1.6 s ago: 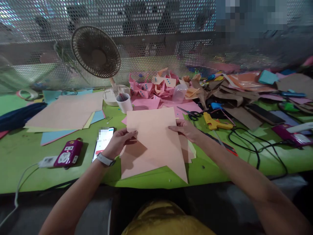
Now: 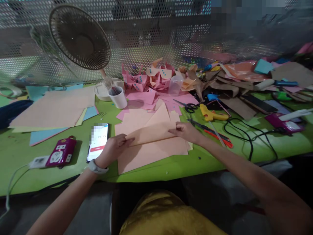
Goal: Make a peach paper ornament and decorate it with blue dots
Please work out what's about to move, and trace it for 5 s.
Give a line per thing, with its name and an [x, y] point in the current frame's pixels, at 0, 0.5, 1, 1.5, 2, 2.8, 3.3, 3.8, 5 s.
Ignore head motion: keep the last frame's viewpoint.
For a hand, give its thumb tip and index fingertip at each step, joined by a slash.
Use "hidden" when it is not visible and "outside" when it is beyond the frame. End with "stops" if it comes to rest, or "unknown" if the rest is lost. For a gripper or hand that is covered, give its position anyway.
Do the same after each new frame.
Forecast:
peach paper sheet: [154, 127] [153, 126] [156, 126] [157, 122] [157, 123] [161, 124] [160, 125] stops
left hand: [133, 139]/[127, 147] [135, 133]/[130, 137] [154, 153]/[155, 132] [157, 159]/[159, 136] [157, 159]/[158, 136] [157, 158]/[157, 138] [157, 158]/[157, 137] [158, 160]/[158, 137] [157, 137]/[145, 145]
right hand: [169, 131]/[175, 135] [167, 127]/[174, 131] [167, 128]/[172, 130] [168, 128]/[175, 129] [168, 128]/[175, 129] [153, 156]/[154, 135] [170, 155]/[171, 134] [157, 139]/[165, 140] [154, 142]/[165, 140]

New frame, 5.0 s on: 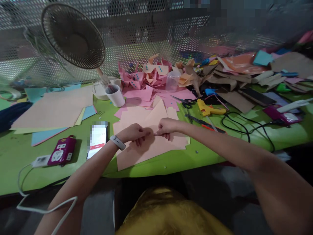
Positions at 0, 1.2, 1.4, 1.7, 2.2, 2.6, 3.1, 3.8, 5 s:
orange utility knife: [209, 126] [209, 126] [209, 126] [209, 126] [209, 126] [209, 126] [209, 126] [202, 121] [176, 113]
left hand: [154, 133]/[143, 141] [148, 138]/[136, 146] [138, 141]/[127, 148] [128, 143]/[117, 149] [157, 144]/[156, 131] [158, 148]/[161, 130] [152, 140]/[156, 123] [151, 140]/[153, 125] [153, 146]/[157, 129]
right hand: [152, 138]/[163, 136] [163, 136]/[173, 134] [163, 137]/[173, 134] [165, 137]/[173, 134] [167, 134]/[169, 132] [176, 129]/[179, 127] [202, 117]/[203, 117] [207, 127]/[203, 124] [178, 117]/[174, 110]

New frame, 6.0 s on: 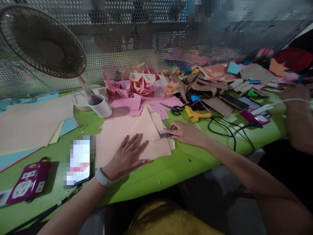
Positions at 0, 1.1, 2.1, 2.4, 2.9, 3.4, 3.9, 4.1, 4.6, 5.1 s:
orange utility knife: [169, 135] [168, 138] [162, 122] [163, 125] [174, 133] [174, 136] [171, 138] [170, 138] [167, 140] [171, 139]
right hand: [171, 136]/[165, 130] [169, 140]/[163, 133] [163, 126]/[161, 119] [164, 127]/[161, 123] [172, 138]/[171, 130] [175, 139]/[170, 134] [173, 140]/[168, 135] [175, 140]/[168, 135] [173, 143]/[166, 137] [177, 141]/[171, 135]

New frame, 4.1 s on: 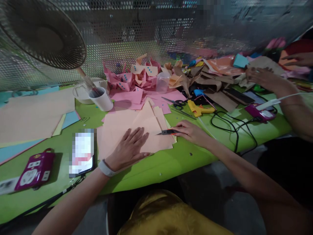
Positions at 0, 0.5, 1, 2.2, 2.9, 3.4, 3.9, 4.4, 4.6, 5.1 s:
orange utility knife: [172, 132] [169, 134] [172, 133] [162, 136] [163, 136] [157, 139] [154, 139] [152, 140] [155, 136] [158, 135]
left hand: [149, 155]/[150, 134] [149, 155]/[150, 133] [149, 155]/[149, 132] [150, 156]/[149, 131] [138, 158]/[137, 135] [138, 158]/[137, 136] unknown
right hand: [177, 134]/[170, 129] [174, 137]/[168, 131] [179, 135]/[173, 129] [165, 139]/[160, 133] [166, 139]/[161, 133] [163, 141]/[158, 136] [159, 143]/[154, 138] [157, 143]/[152, 139] [161, 139]/[155, 135] [160, 139]/[156, 134]

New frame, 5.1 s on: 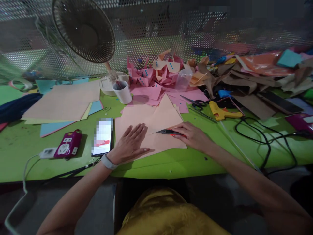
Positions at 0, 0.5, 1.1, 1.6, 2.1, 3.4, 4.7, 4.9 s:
orange utility knife: [172, 133] [169, 133] [163, 134] [163, 133] [167, 133] [164, 134] [162, 136] [161, 137]
left hand: [149, 151]/[149, 128] [149, 152]/[149, 128] [149, 152]/[150, 129] [140, 132]/[145, 127] [144, 134]/[143, 136] [147, 131]/[154, 122] stops
right hand: [174, 136]/[170, 131] [171, 137]/[167, 132] [164, 137]/[160, 132] [164, 137]/[161, 131] [169, 136]/[165, 131] [166, 137]/[161, 132] [166, 138]/[160, 134] [165, 139]/[160, 135]

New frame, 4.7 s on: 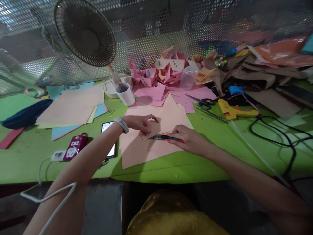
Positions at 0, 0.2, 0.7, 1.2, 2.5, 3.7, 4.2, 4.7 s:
orange utility knife: [166, 138] [166, 139] [160, 147] [186, 142] [194, 142] [194, 142] [183, 140] [200, 120]
peach paper strip: hidden hidden hidden hidden [193, 89] [185, 84] stops
left hand: [150, 134]/[158, 123] [150, 135]/[158, 123] [150, 135]/[158, 123] [155, 132]/[152, 116] [169, 95]/[174, 94] [163, 99]/[164, 93] [166, 115]/[163, 103] unknown
right hand: [170, 141]/[165, 137] [169, 142]/[164, 137] [167, 148]/[163, 143] [195, 147]/[189, 141] [195, 85]/[195, 73] [189, 81]/[188, 77] [183, 149]/[176, 131] [196, 120]/[191, 113]

